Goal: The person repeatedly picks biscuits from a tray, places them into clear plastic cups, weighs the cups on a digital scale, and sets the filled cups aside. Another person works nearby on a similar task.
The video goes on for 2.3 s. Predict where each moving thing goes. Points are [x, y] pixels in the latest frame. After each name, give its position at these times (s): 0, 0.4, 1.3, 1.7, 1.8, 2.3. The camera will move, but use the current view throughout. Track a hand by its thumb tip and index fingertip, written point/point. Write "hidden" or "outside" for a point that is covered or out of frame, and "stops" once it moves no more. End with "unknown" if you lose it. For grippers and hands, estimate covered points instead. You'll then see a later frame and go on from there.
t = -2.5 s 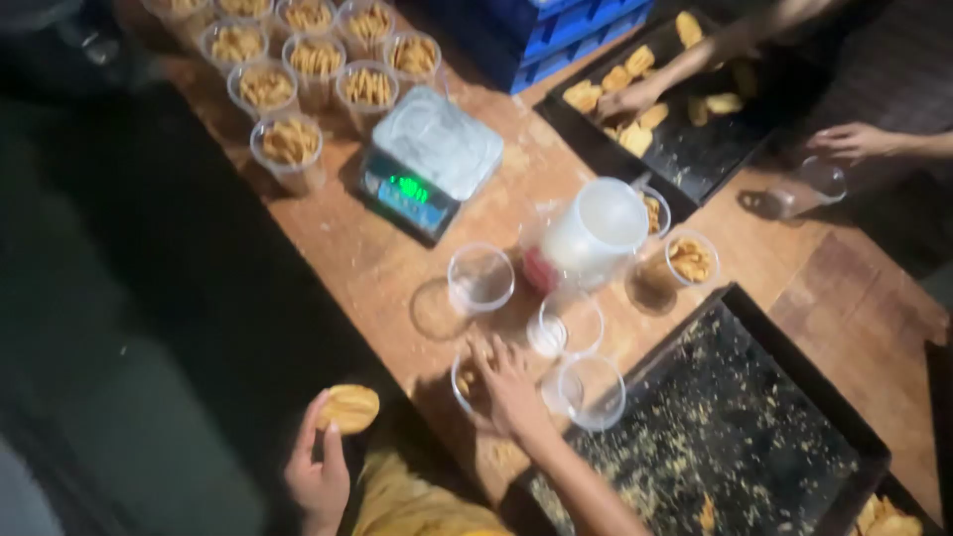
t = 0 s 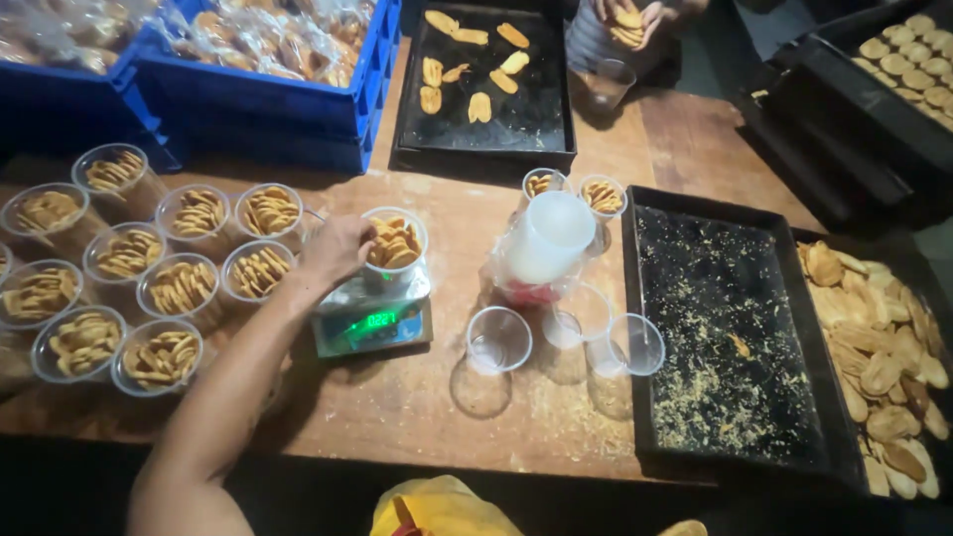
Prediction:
clear plastic cup of biscuits: [392, 246] [346, 222] [346, 222] [383, 257] [384, 252] [403, 273]
small stack of oval biscuits: hidden [610, 471] [595, 483] [623, 489] [621, 488] [618, 476]
left hand: [373, 243]/[372, 237] [327, 182]/[323, 162] [443, 304]/[422, 230] [427, 268]/[404, 200] [421, 275]/[401, 201] [413, 305]/[402, 222]

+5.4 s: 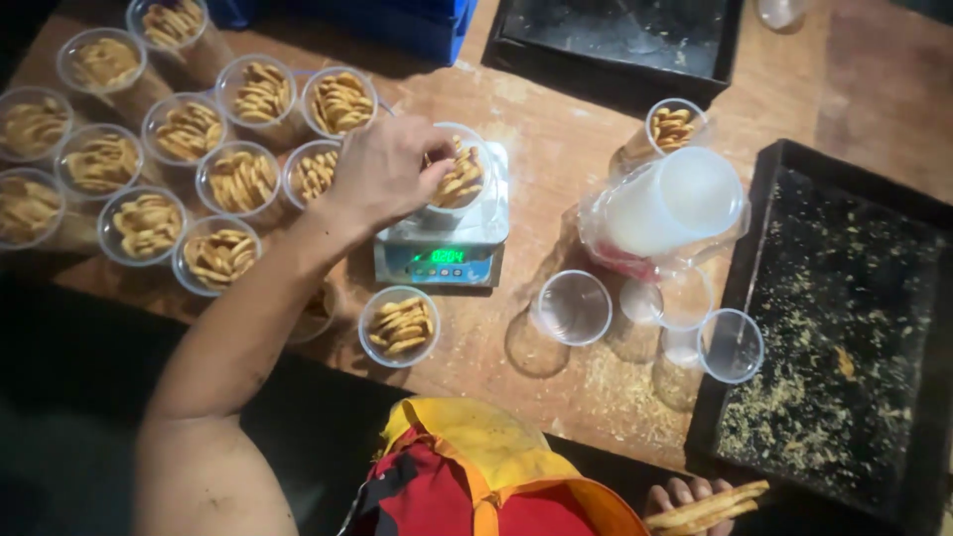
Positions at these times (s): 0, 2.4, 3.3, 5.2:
clear plastic cup of biscuits: [451, 176] [462, 74] stops
clear plastic cup of biscuits: [670, 130] [467, 172] [445, 174] hidden
small stack of oval biscuits: [706, 509] hidden [690, 473] [773, 397]
left hand: [451, 159]/[447, 151] [493, 215]/[510, 128] [469, 134]/[461, 126] unknown

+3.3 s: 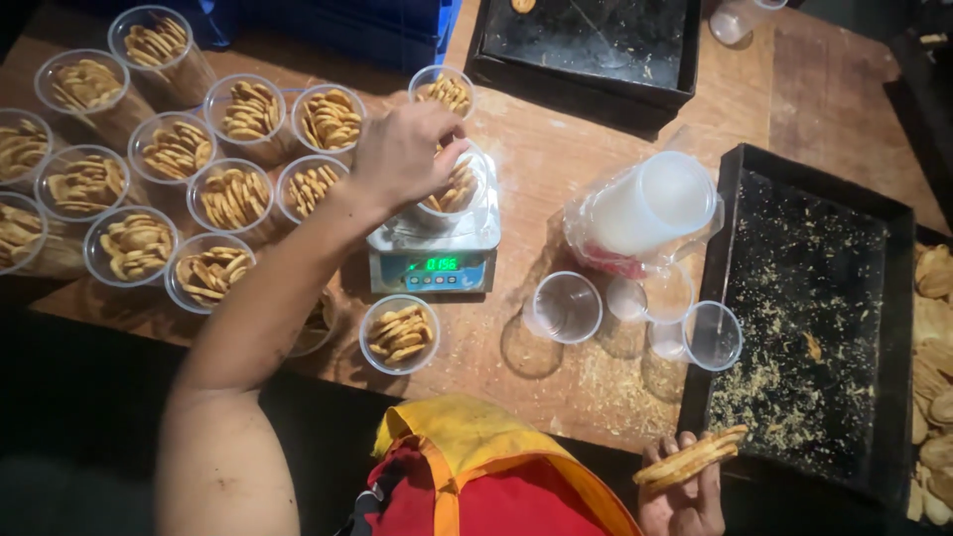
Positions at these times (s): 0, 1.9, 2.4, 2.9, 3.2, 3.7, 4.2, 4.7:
clear plastic cup of biscuits: [447, 186] hidden hidden hidden hidden [447, 144] [447, 144] [435, 162]
small stack of oval biscuits: [691, 459] [755, 379] stops
small broken biscuit piece: [813, 347] [813, 347] [805, 340] [794, 374] stops
right hand: [720, 465]/[706, 433] [835, 357]/[836, 349] [826, 346]/[820, 345] [934, 449]/[934, 433] [912, 437]/[918, 432] [834, 408]/[835, 398] [691, 355]/[690, 340] [662, 394]/[654, 379]

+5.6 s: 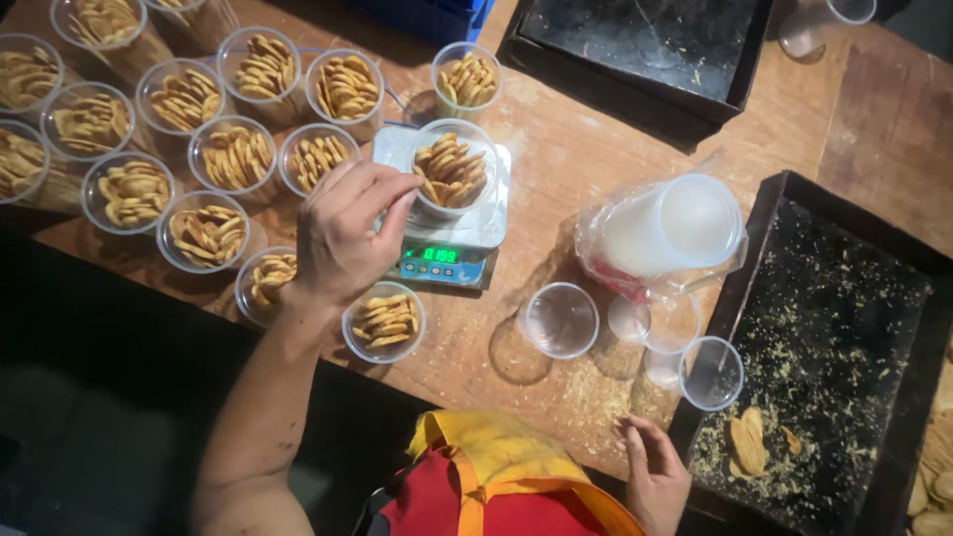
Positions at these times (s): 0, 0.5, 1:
left hand: [408, 195]/[415, 182] [472, 163]/[475, 115] [585, 411]/[595, 397]
right hand: [634, 433]/[633, 419] [619, 444]/[618, 432] [782, 471]/[782, 468]

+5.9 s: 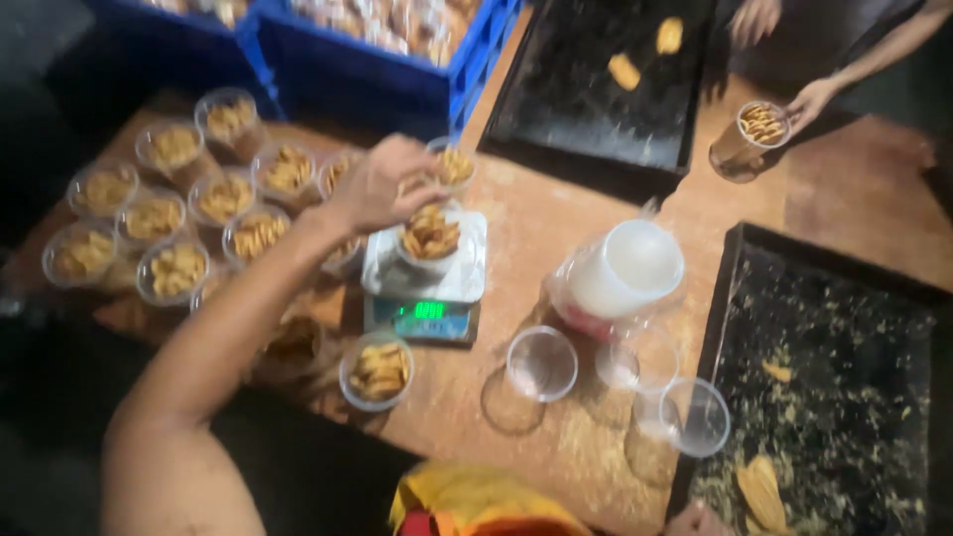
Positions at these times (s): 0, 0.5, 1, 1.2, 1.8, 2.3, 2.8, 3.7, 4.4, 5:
clear plastic cup of biscuits: [429, 238] [433, 229] [537, 179] [528, 189] [507, 183] stops
clear plastic cup of biscuits: [753, 134] [753, 134] [753, 134] [753, 134] [753, 134] [798, 225] [377, 229] [355, 196] [435, 243] [456, 242]
left hand: [444, 197]/[433, 180] [464, 270]/[487, 184] [547, 216]/[575, 161] [548, 211]/[570, 162] [474, 333]/[481, 318] [459, 400]/[454, 381] [358, 330]/[356, 307] [317, 227]/[315, 187] [425, 271]/[449, 197] [368, 182]/[434, 68]

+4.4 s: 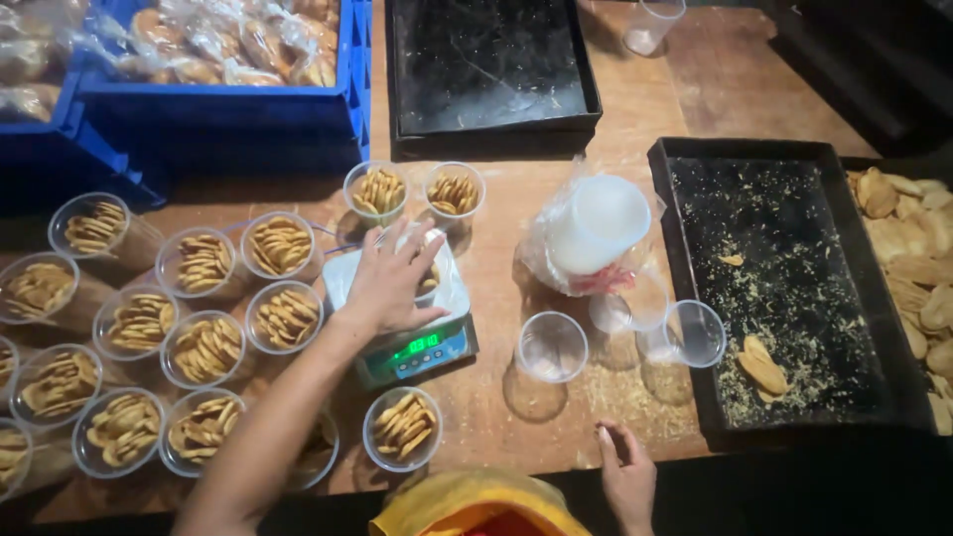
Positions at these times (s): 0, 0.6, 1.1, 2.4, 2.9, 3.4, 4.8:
small stack of oval biscuits: [761, 368] [761, 368] [761, 368] [805, 364] outside [945, 316] outside
left hand: [446, 315]/[439, 235] [424, 272]/[433, 132] [489, 319]/[499, 175] [579, 327]/[559, 298] unknown
right hand: [603, 435]/[603, 426] [597, 444]/[597, 434] [600, 457]/[599, 446] [792, 364]/[798, 359] outside outside/[940, 305] outside

